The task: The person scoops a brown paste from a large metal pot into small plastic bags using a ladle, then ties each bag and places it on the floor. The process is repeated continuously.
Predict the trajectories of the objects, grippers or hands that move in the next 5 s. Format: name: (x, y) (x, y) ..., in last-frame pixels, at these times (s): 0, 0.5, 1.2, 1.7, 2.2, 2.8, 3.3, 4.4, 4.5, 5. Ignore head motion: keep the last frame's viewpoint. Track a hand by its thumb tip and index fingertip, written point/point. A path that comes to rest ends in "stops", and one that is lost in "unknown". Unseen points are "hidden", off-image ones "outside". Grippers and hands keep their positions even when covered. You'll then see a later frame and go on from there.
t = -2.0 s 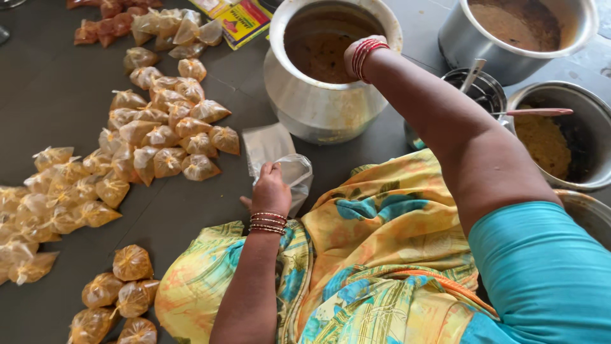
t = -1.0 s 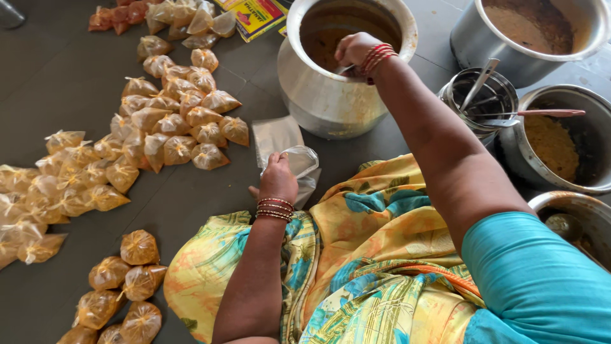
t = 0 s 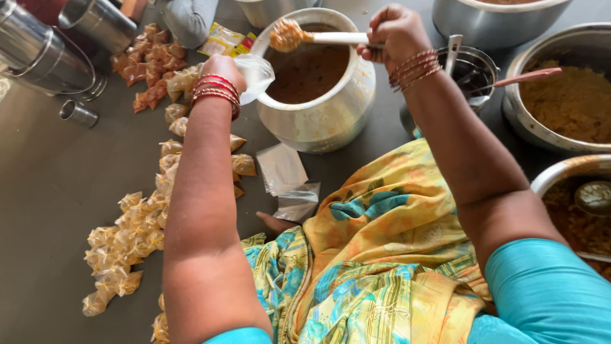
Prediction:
metal ladle: (325, 37) (329, 30) (311, 56) (318, 42) (313, 47) (308, 51) (327, 24) (330, 53) (331, 58) (337, 81)
small clear plastic bag: (254, 76) (275, 63) (279, 52) (260, 71) (250, 77) (259, 75) (282, 71) (262, 85) (258, 103) (256, 164)
left hand: (236, 78)/(230, 70) (262, 64)/(262, 49) (270, 53)/(262, 31) (249, 69)/(238, 47) (239, 76)/(229, 53) (248, 70)/(239, 49) (270, 65)/(264, 48) (251, 92)/(241, 65) (244, 111)/(235, 84) (247, 177)/(233, 152)
right hand: (373, 32)/(374, 25) (380, 14)/(379, 13) (353, 70)/(347, 73) (373, 45)/(376, 45) (316, 88)/(309, 92) (347, 44)/(348, 38) (377, 20)/(380, 14) (348, 39)/(344, 30) (330, 53)/(324, 48) (273, 133)/(282, 136)

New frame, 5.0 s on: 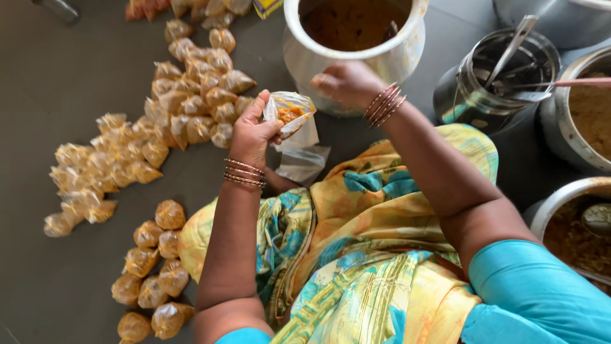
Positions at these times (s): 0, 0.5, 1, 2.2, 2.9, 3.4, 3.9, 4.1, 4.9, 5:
small clear plastic bag: (290, 114) (308, 150) (316, 146) (309, 164) (314, 170) (313, 163) (318, 158) (316, 159) (324, 159) (324, 156)
left hand: (279, 126)/(268, 95) (298, 157)/(299, 137) (298, 161)/(308, 150) (292, 143)/(303, 126) (296, 162)/(296, 159) (300, 155)/(302, 153) (302, 165)/(302, 157) (297, 155)/(297, 156) (295, 153)/(296, 150) (298, 151)/(300, 147)
right hand: (316, 83)/(323, 90) (324, 136)/(325, 134) (330, 132)/(333, 132) (321, 149)/(323, 145) (329, 151)/(331, 147) (325, 157)/(327, 146) (326, 148)/(329, 139) (329, 152)/(328, 144) (343, 142)/(339, 139) (343, 139)/(339, 135)

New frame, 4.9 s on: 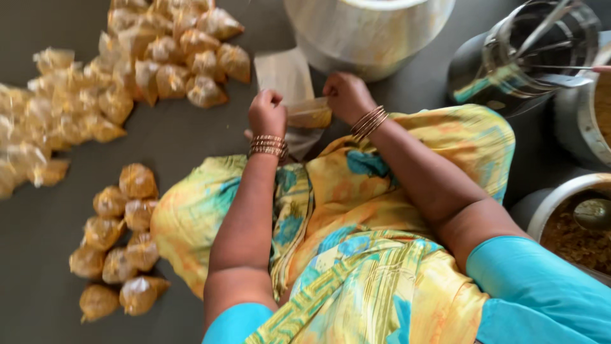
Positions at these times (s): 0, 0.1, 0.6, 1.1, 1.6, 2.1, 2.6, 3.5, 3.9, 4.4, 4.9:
small clear plastic bag: (308, 114) (309, 110) (310, 108) (310, 105) (306, 104) (306, 120) (297, 68) (293, 73) (301, 98) (306, 100) (319, 96)
left hand: (276, 103)/(277, 99) (280, 100)/(283, 96) (288, 111)/(288, 91) (292, 97)/(289, 102) (291, 90)/(290, 95) (288, 111)/(284, 116) (256, 82)/(253, 79) (270, 95)/(272, 96) (275, 88)/(276, 87) (286, 84)/(282, 91) (285, 71)/(277, 76)
right hand: (332, 96)/(328, 92) (333, 93)/(329, 88) (332, 95)/(329, 88) (323, 94)/(326, 90) (323, 82)/(326, 78) (323, 108)/(325, 107) (326, 66)/(324, 63) (322, 87)/(322, 83) (321, 101)/(319, 87) (324, 82)/(327, 81) (347, 62)/(353, 56)

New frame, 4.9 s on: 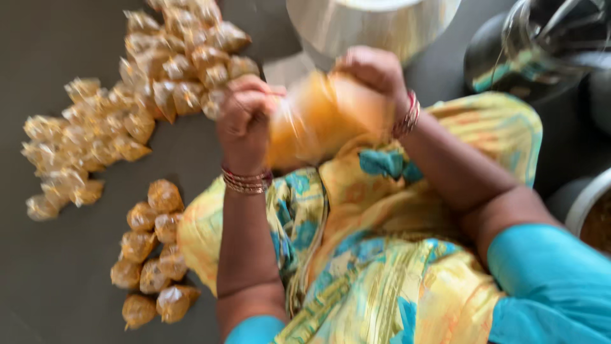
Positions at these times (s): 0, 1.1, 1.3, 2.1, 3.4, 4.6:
small clear plastic bag: (310, 119) (325, 126) (324, 123) (315, 132) (309, 128) (317, 127)
left hand: (275, 102)/(268, 108) (319, 122)/(315, 111) (318, 122)/(316, 116) (304, 131)/(302, 131) (303, 119)/(296, 120) (303, 118)/(296, 119)
right hand: (334, 85)/(338, 79) (321, 110)/(318, 106) (332, 123)/(318, 102) (325, 124)/(325, 124) (311, 115)/(305, 110) (313, 108)/(310, 102)

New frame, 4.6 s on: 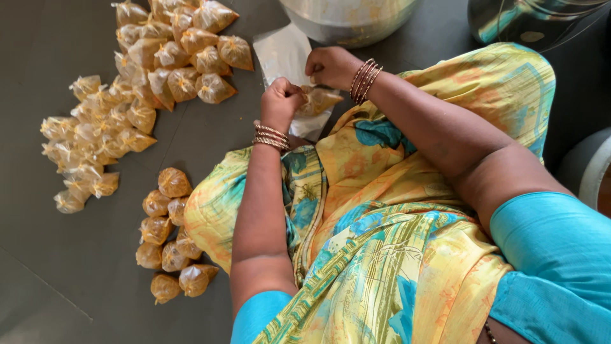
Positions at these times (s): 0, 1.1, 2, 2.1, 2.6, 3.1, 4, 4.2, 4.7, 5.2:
small clear plastic bag: (318, 100) (315, 105) (314, 102) (313, 107) (315, 101) (317, 103) (311, 107) (314, 110) (311, 118) (305, 112)
left hand: (302, 92)/(295, 94) (305, 91)/(308, 89) (303, 99)/(302, 98) (292, 100)/(294, 98) (302, 106)/(304, 97) (303, 96)/(304, 97) (298, 92)/(298, 95) (302, 97)/(306, 95) (303, 105)/(303, 102) (298, 96)/(295, 101)
right hand: (312, 79)/(309, 74) (317, 99)/(319, 93) (325, 97)/(328, 94) (326, 94)/(330, 92) (326, 94)/(328, 92) (319, 98)/(324, 95) (306, 97)/(303, 89) (310, 92)/(306, 87) (309, 104)/(305, 99) (298, 96)/(295, 92)

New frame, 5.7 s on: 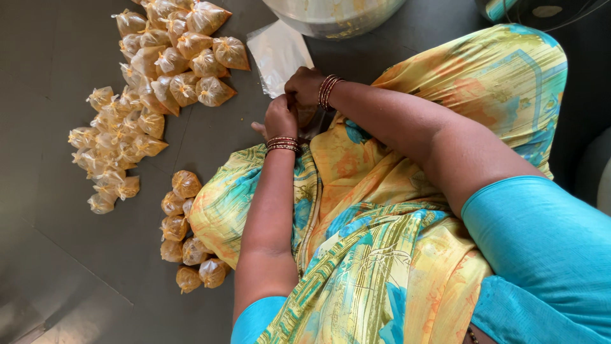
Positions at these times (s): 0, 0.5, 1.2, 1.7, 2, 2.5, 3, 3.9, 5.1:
small clear plastic bag: (305, 115) (305, 113) (300, 104) (301, 105) (303, 103) (303, 104) (313, 96) (321, 96) (328, 78)
left hand: (290, 98)/(290, 98) (289, 109)/(290, 108) (302, 101)/(301, 101) (303, 101)/(306, 102) (307, 101)/(310, 99) (297, 102)/(301, 101) (310, 97)/(307, 92) (316, 95)/(313, 88) (319, 59)/(323, 53)
right hand: (295, 99)/(292, 97) (302, 97)/(299, 92) (300, 120)/(302, 105) (300, 115)/(300, 105) (304, 102)/(307, 97) (308, 102)/(308, 100) (313, 102)/(317, 98) (319, 89)/(318, 83) (315, 53)/(319, 54)

